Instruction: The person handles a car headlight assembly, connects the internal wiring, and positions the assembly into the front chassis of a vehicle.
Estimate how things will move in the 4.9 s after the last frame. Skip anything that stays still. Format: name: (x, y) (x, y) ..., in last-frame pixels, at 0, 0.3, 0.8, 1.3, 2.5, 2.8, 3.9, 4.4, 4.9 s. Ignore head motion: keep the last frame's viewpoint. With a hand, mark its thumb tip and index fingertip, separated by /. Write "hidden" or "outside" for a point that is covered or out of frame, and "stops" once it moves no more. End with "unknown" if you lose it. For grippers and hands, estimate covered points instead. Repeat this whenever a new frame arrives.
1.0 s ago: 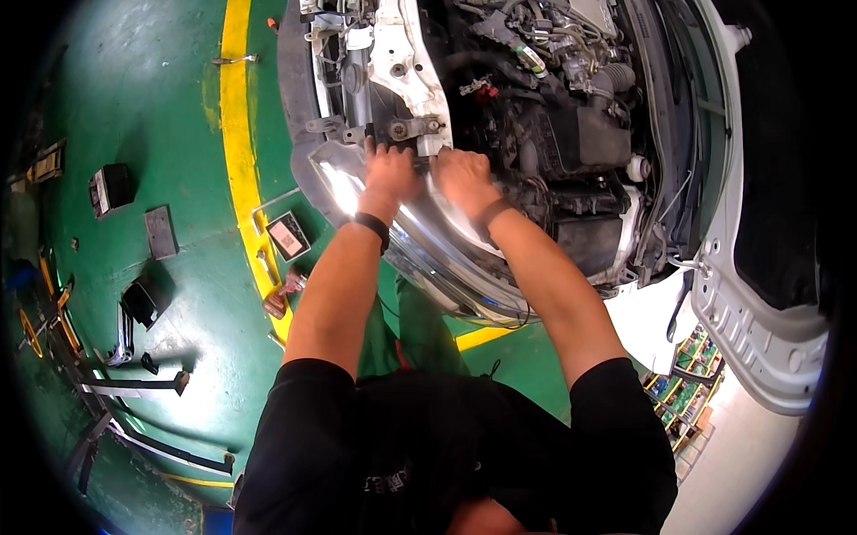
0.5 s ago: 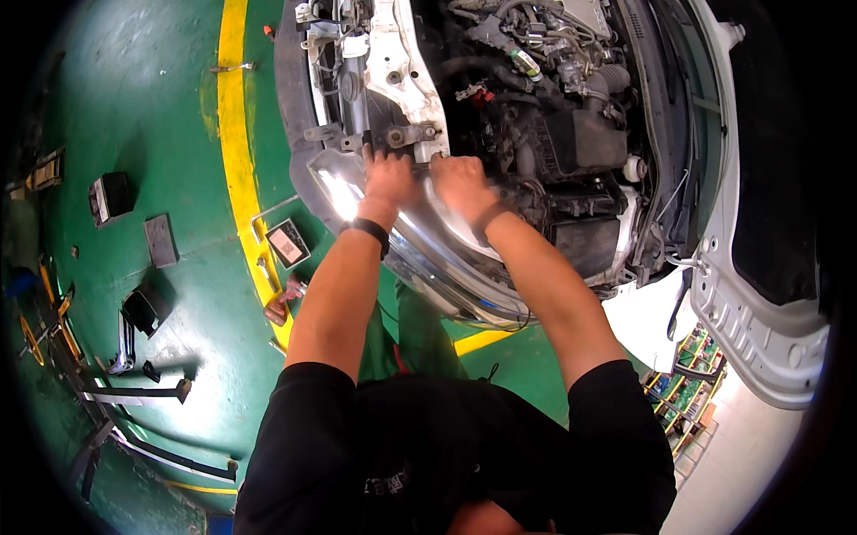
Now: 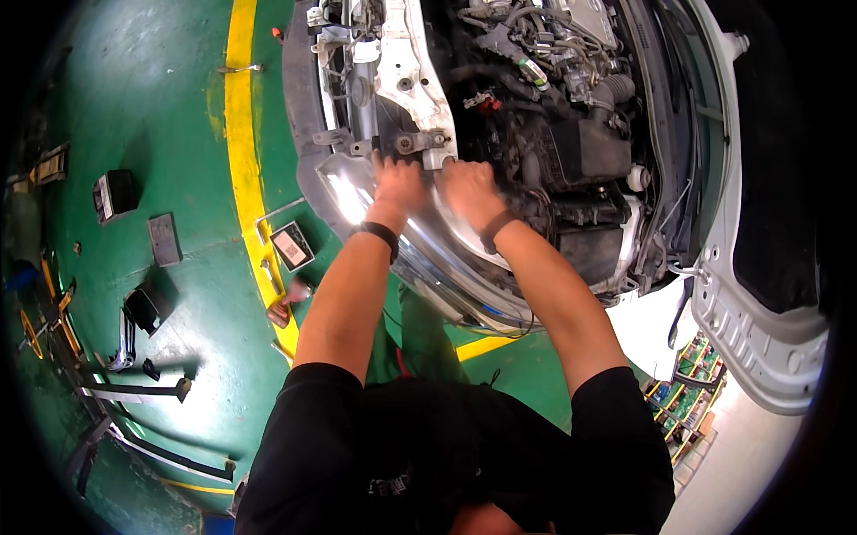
car headlight assembly: (428, 254) (430, 253) (429, 252) (424, 253) (561, 369) (562, 354) (573, 314) stops
left hand: (423, 187)/(414, 169) (428, 183)/(413, 171) (431, 177)/(413, 169) (421, 192)/(412, 170) (559, 390)/(565, 387) (569, 351)/(571, 350) (587, 300)/(582, 290) stops
right hand: (451, 177)/(451, 176) (451, 177)/(453, 178) (449, 179)/(451, 176) (447, 173)/(452, 180) (573, 394)/(562, 388) (582, 375)/(571, 377) (619, 299)/(615, 299) (610, 297)/(614, 301) (607, 295)/(613, 304)

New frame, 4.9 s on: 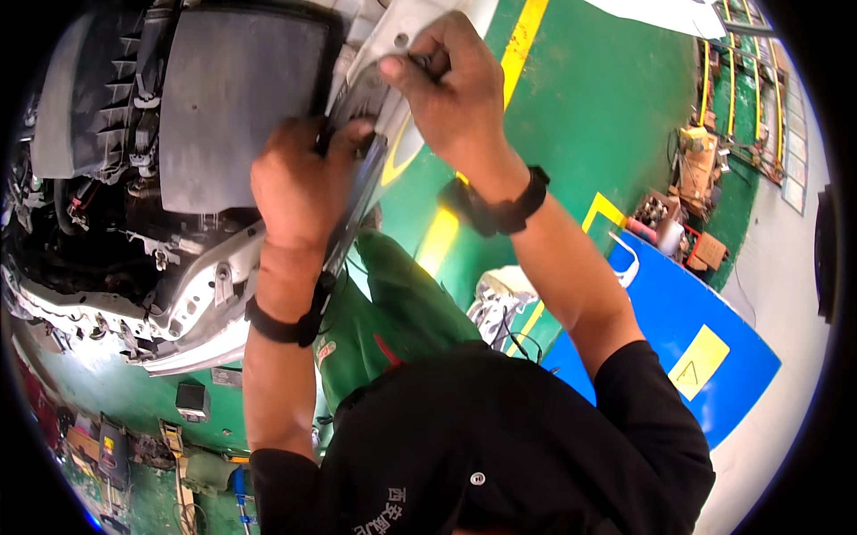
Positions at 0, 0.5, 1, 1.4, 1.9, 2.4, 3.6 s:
car headlight assembly: (328, 254) (264, 312) (265, 276) (256, 298) (243, 313) (264, 292) (262, 305)
left hand: (364, 131)/(331, 132) (374, 114)/(330, 128) (374, 141)/(342, 148) (374, 126)/(343, 136) (379, 121)/(347, 95) (385, 120)/(352, 84) (387, 115)/(354, 82)
right hand: (382, 68)/(424, 60) (403, 85)/(414, 73) (388, 72)/(408, 67) (306, 17)/(310, 11) (307, 17)/(319, 7) outside (403, 89)/(392, 70)

